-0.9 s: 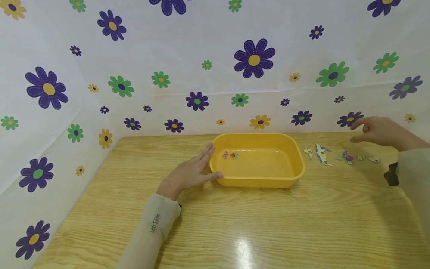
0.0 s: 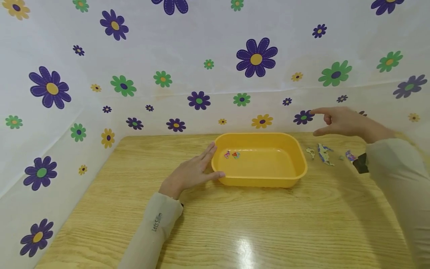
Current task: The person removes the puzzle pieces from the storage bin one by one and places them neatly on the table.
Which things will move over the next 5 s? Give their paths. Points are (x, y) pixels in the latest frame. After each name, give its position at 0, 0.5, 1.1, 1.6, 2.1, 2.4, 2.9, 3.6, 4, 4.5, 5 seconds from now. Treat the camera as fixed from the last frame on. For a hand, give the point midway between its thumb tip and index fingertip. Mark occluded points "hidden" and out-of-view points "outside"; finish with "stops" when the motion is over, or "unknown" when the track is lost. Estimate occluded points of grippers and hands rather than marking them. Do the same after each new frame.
right hand: (310, 125) (294, 128) (273, 132) (255, 140) (246, 142) (242, 145) (239, 154) stops

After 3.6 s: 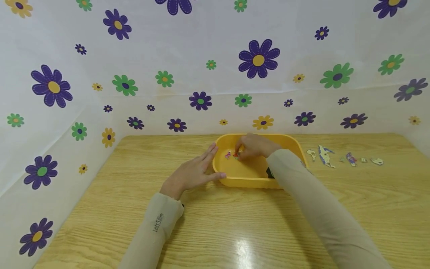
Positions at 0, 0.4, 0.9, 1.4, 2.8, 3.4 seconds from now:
red and blue puzzle piece: (237, 154) (237, 154) (237, 153) (236, 153) (272, 135) (295, 137)
right hand: (238, 156) (238, 156) (237, 157) (237, 156) (271, 138) (293, 140)

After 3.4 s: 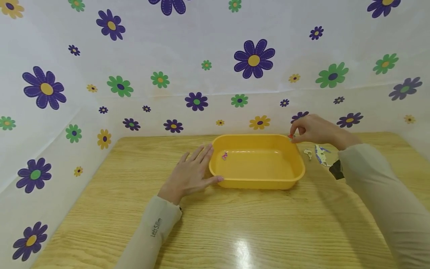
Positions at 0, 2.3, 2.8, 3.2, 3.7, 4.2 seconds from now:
red and blue puzzle piece: (291, 137) hidden (387, 160) stops

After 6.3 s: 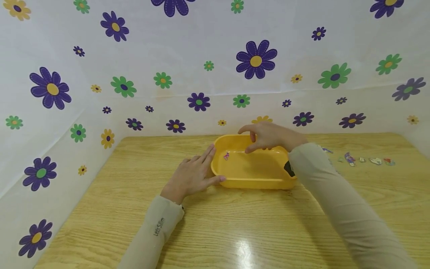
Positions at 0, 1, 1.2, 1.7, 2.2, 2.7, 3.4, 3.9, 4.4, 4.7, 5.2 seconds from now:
small pink puzzle piece: (226, 156) (226, 156) (226, 156) (226, 156) (226, 154) (226, 153) (236, 147) (247, 140) (262, 137) (275, 137) (297, 138)
right hand: (242, 143) (232, 153) (231, 155) (229, 159) (227, 160) (229, 159) (237, 150) (246, 141) (260, 139) (272, 139) (292, 139)

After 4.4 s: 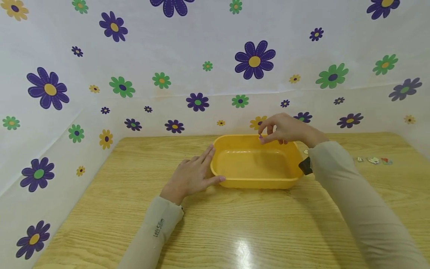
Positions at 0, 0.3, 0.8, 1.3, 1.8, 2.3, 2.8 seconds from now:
small pink puzzle piece: (261, 137) (274, 137) (295, 138) (310, 140) (322, 144) (334, 148) hidden
right hand: (259, 139) (271, 139) (291, 139) (306, 142) (318, 145) (330, 148) unknown

